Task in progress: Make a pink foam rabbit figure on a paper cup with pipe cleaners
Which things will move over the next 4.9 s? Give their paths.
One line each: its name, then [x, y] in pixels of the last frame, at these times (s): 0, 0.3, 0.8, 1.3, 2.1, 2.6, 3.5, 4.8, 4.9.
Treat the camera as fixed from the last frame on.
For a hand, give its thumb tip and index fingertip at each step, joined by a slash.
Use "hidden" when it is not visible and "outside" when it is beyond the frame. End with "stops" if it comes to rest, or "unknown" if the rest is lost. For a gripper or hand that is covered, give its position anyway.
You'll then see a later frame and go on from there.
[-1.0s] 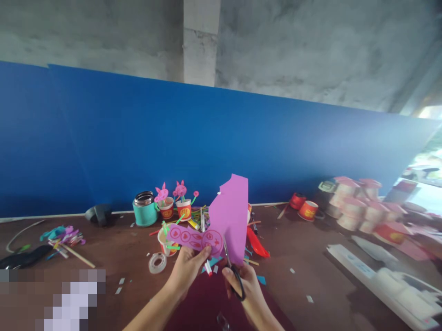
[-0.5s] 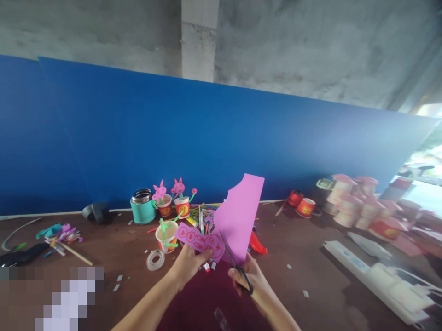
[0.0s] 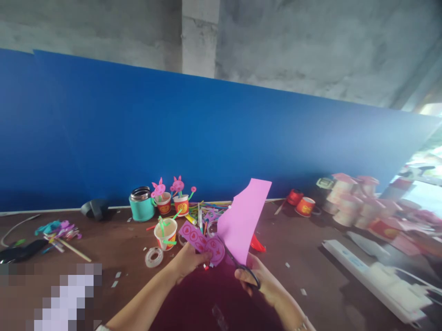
black-handled scissors: [239, 266] [238, 264] [241, 264] [227, 249] [215, 244] [214, 249] [216, 257] [214, 275] [217, 271]
plain pink foam sheet: [242, 219] [244, 218] [232, 218] [217, 208] stops
pink foam strip with rabbit drawing: [203, 243] [204, 244] [207, 246] [210, 263] [202, 259] [184, 249] [192, 264] [185, 298] [185, 298]
left hand: [215, 254]/[213, 249] [218, 257]/[211, 257] [216, 260]/[210, 262] [213, 284]/[217, 278] [199, 253]/[199, 259] [184, 241]/[183, 245] [192, 250]/[195, 255] stops
right hand: [234, 273]/[229, 255] [236, 270]/[234, 261] [237, 269]/[233, 261] [213, 255]/[214, 246] [206, 249]/[208, 245] [202, 255]/[204, 249] [208, 266]/[208, 264] [214, 287]/[211, 288] [218, 283]/[215, 284]

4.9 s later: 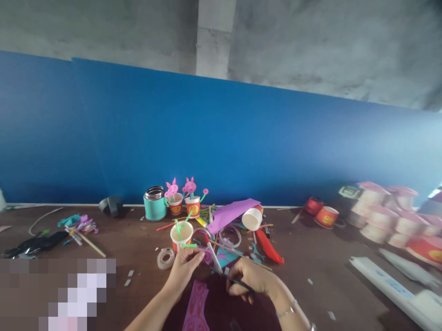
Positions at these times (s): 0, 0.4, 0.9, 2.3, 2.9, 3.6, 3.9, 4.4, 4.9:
black-handled scissors: [231, 280] [228, 260] [217, 269] [223, 258] stops
small pink foam cutout: [207, 256] [206, 251] [207, 249] [214, 240] stops
left hand: [206, 252]/[206, 258] [206, 250]/[205, 260] [205, 250]/[205, 260] [213, 240]/[212, 248] [217, 244]/[216, 249] [215, 241]/[213, 249] [214, 241]/[213, 248] [213, 240]/[212, 250] [211, 239]/[213, 247]
right hand: [233, 294]/[229, 295] [221, 268]/[223, 271] [207, 273]/[210, 273] [211, 259]/[217, 264] stops

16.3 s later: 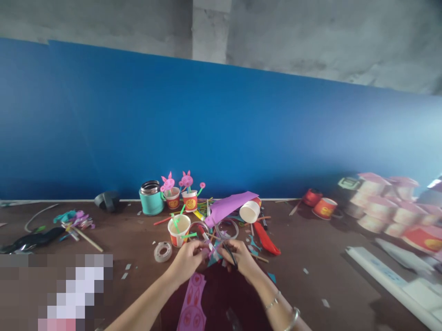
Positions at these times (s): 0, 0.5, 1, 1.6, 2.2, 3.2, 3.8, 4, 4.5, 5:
pink foam strip with rabbit drawing: [193, 304] [193, 304] [193, 304] [211, 250] [209, 216] [208, 221] [209, 222] [209, 222] [214, 223] [218, 233]
left hand: [211, 251]/[211, 249] [183, 243]/[187, 241] [189, 262]/[192, 256] [200, 242]/[196, 240] [208, 229]/[204, 236] [212, 234]/[206, 241] stops
right hand: [215, 250]/[218, 252] [214, 252]/[218, 255] [213, 254]/[219, 258] [222, 240]/[223, 244] [208, 258]/[213, 258] [209, 255]/[216, 257] [209, 255]/[216, 257] [209, 255]/[215, 257] [210, 253]/[217, 259] [213, 255]/[217, 262]

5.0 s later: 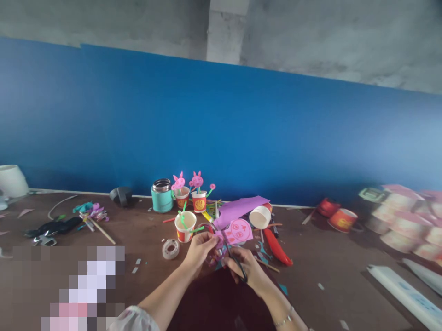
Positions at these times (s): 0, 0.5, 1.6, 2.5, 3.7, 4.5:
black-handled scissors: [233, 257] [232, 256] [230, 267] [228, 256] stops

